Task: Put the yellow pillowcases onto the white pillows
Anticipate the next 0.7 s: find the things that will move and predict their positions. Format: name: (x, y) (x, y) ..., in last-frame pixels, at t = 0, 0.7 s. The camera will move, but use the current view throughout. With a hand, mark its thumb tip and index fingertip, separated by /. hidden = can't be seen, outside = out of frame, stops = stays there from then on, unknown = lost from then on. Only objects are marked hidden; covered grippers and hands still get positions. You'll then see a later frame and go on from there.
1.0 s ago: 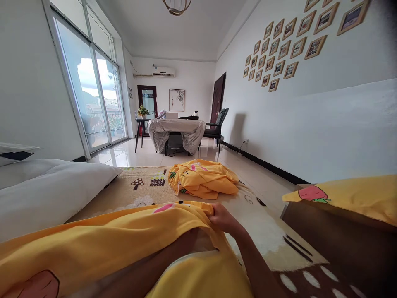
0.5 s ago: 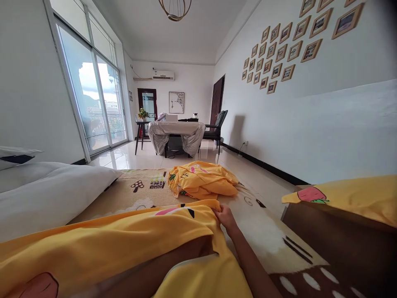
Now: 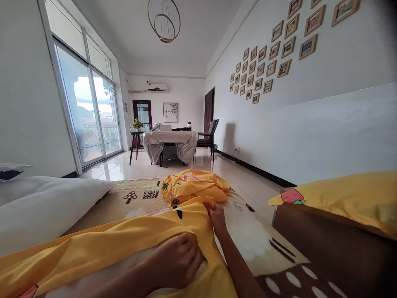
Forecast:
left hand: (199, 261)/(199, 260) (202, 249)/(202, 248)
right hand: (203, 202)/(204, 206) (196, 208)/(196, 213)

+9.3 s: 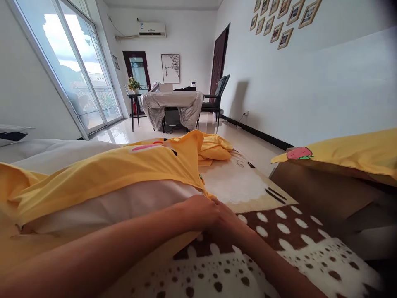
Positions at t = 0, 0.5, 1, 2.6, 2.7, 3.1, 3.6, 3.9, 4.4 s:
yellow printed pillowcase: (115, 168) (124, 167) stops
white pillow: (112, 203) (118, 199) hidden (121, 197) stops
left hand: (209, 219)/(209, 224) (203, 205)/(199, 208) unknown
right hand: (205, 219)/(204, 225) (208, 215)/(207, 216) (210, 219)/(208, 219) (210, 215)/(208, 217) (209, 215)/(208, 218) (209, 216)/(206, 216) (206, 217)/(205, 218) (205, 218)/(207, 222) (206, 214)/(203, 211)

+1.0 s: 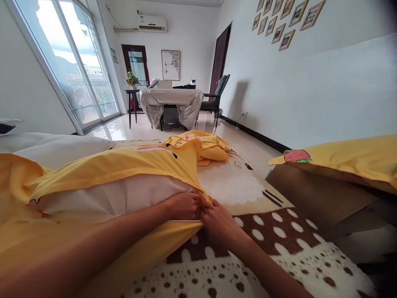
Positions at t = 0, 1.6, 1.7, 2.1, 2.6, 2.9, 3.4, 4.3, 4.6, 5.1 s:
white pillow: hidden (113, 197) (113, 197) (113, 197) (115, 198) (114, 196) (114, 196) (118, 194) stops
right hand: (206, 222)/(203, 221) (205, 217)/(203, 219) (205, 217)/(204, 220) (205, 218)/(202, 218) (201, 219)/(200, 220) (200, 220)/(202, 224) (201, 216)/(198, 213) (210, 217)/(205, 220) (205, 219)/(210, 222) (204, 206)/(202, 204)

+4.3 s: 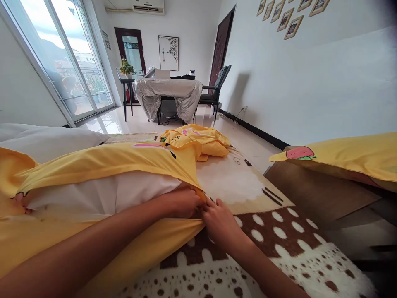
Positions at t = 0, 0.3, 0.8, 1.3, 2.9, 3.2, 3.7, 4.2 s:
right hand: (207, 218)/(202, 220) (203, 221)/(208, 224) (201, 206)/(199, 204) (199, 204)/(198, 199) (201, 202)/(199, 199) (201, 199)/(200, 198) (201, 202)/(202, 201) (197, 196)/(197, 193)

